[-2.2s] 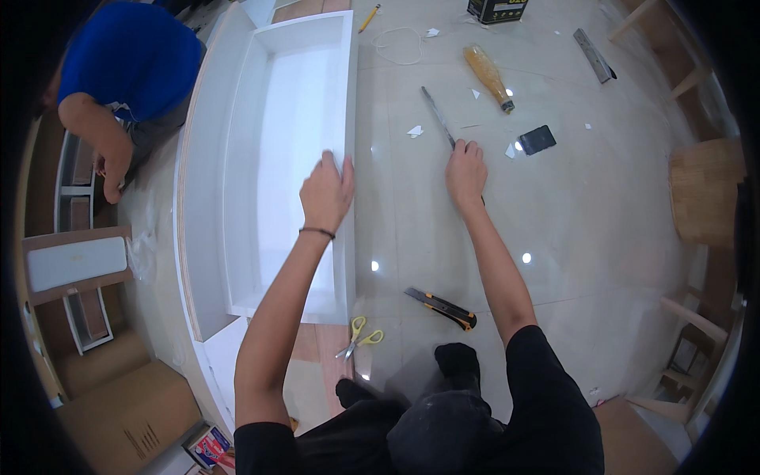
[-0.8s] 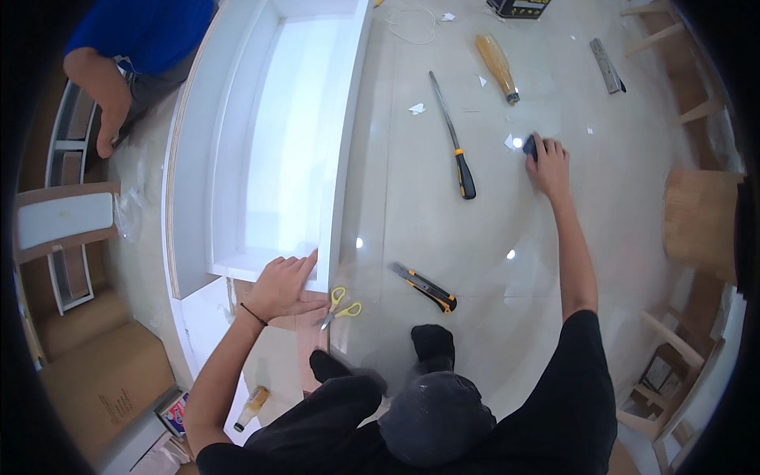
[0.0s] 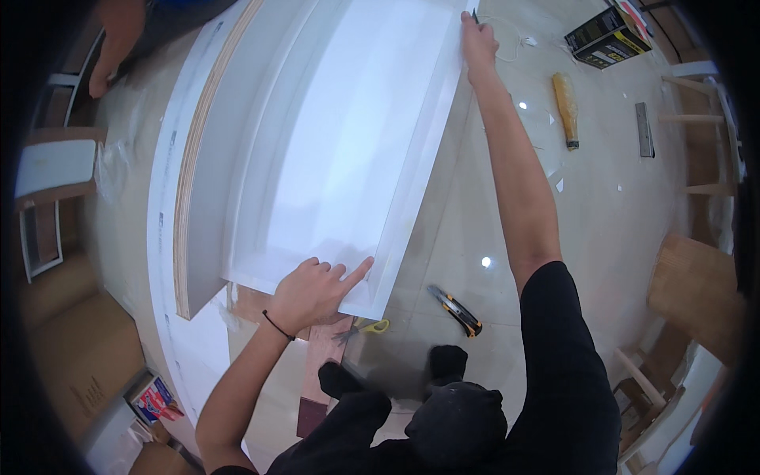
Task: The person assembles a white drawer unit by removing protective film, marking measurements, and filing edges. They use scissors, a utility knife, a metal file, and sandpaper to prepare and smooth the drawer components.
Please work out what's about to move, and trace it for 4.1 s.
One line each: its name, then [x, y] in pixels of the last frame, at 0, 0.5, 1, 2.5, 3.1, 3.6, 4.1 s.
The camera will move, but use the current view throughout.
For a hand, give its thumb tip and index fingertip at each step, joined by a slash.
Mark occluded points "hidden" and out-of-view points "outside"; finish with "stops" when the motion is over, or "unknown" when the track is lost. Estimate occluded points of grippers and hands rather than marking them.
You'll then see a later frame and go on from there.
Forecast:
black sandpaper piece: [476, 18] [485, 31] [464, 93] [410, 198] [423, 162] [423, 161] [397, 236]
left hand: [346, 306]/[368, 259] [343, 305]/[367, 255] [346, 307]/[366, 253] [336, 303]/[352, 254] [339, 302]/[348, 255] stops
right hand: [463, 18]/[482, 24] [468, 21]/[481, 27] [456, 98]/[476, 64] [409, 185]/[407, 144] [413, 168]/[426, 130] [417, 178]/[416, 141] [400, 208]/[399, 179]

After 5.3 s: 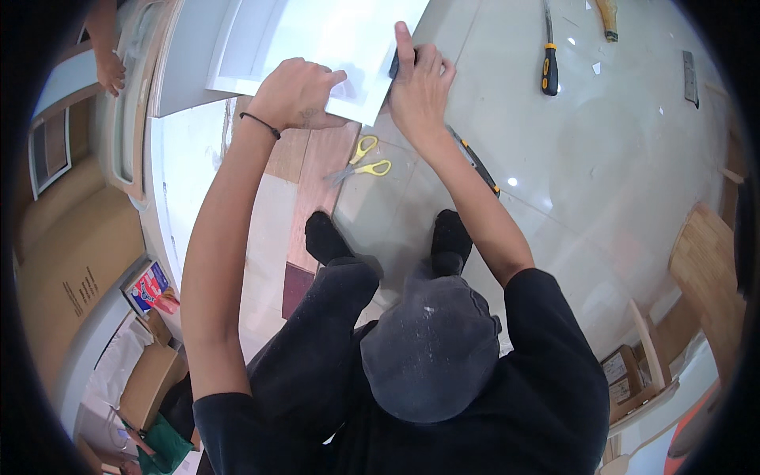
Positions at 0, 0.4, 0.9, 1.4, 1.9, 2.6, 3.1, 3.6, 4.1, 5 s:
black sandpaper piece: [395, 64] [383, 187] [389, 115] [399, 127] [415, 118] [389, 178] [387, 143] [358, 142] [357, 142] [375, 107]
left hand: [334, 121]/[340, 79] [364, 134]/[355, 95] [371, 120]/[363, 97] [384, 121]/[375, 102] [387, 124]/[377, 108] [380, 127]/[375, 98] [372, 121]/[361, 93] [346, 117]/[353, 90] [342, 114]/[355, 91] [353, 116]/[362, 92]
right hand: [392, 86]/[386, 46] [377, 198]/[390, 154] [375, 135]/[407, 84] [377, 152]/[422, 103] [391, 155]/[426, 97] [377, 191]/[417, 140] [367, 156]/[405, 126] [341, 158]/[380, 115] [344, 151]/[380, 107] [351, 144]/[392, 101]

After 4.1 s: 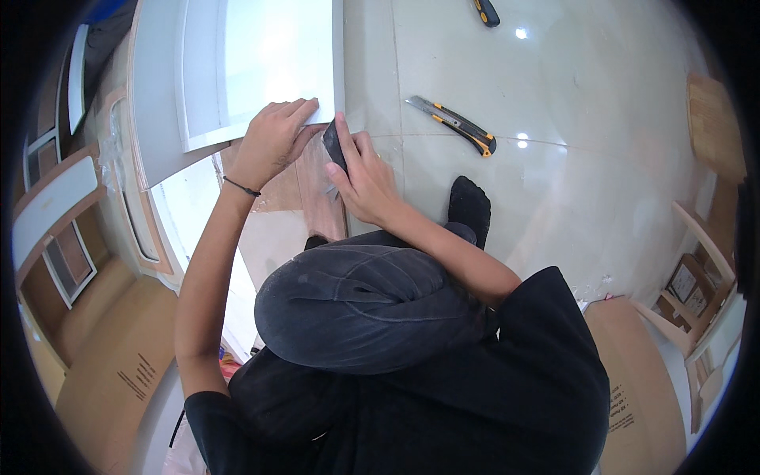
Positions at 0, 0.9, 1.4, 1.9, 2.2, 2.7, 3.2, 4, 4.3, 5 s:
black sandpaper piece: [334, 146] [336, 108] [349, 90] [388, 151] [365, 128] [362, 131] [350, 138] [348, 142] [431, 133] [416, 152]
left hand: [311, 128]/[313, 102] [322, 125]/[320, 101] [332, 124]/[320, 102] [340, 123]/[326, 99] [282, 86]/[283, 78] [292, 88]/[288, 81] [296, 93]/[287, 85] [295, 97]/[287, 81] [302, 101]/[291, 84] [336, 109]/[329, 105]
right hand: [325, 159]/[341, 107] [329, 150]/[348, 96] [346, 125]/[361, 74] [383, 161]/[387, 141] [374, 136]/[364, 124] [371, 136]/[367, 124] [362, 138]/[360, 127] [364, 143]/[365, 130] [424, 135]/[429, 124] [410, 147]/[408, 126]

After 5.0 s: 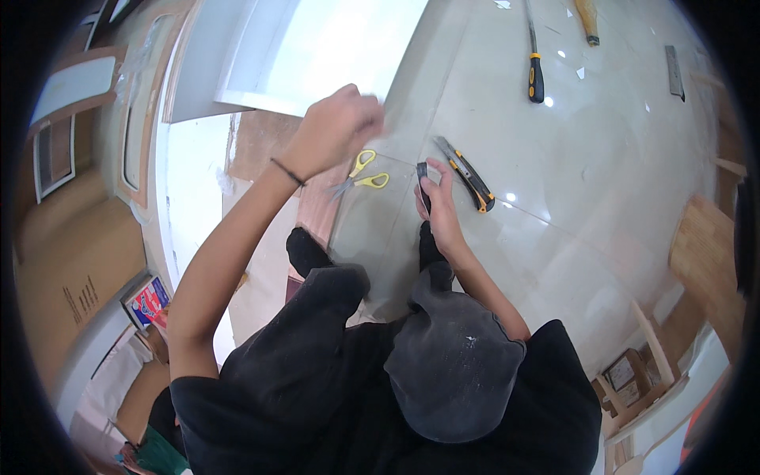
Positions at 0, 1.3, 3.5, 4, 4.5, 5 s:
black sandpaper piece: [424, 186] [380, 154] [409, 85] [400, 80] [394, 94] [403, 80]
left hand: [374, 122]/[368, 116] [359, 120]/[371, 97] [362, 129]/[350, 106] [359, 125]/[348, 102] [355, 128]/[345, 105] [369, 141]/[354, 112]
right hand: [421, 181]/[425, 160] [375, 160]/[386, 153] [426, 107]/[394, 93] [418, 103]/[388, 96] [409, 117]/[381, 100] [417, 112]/[386, 89]

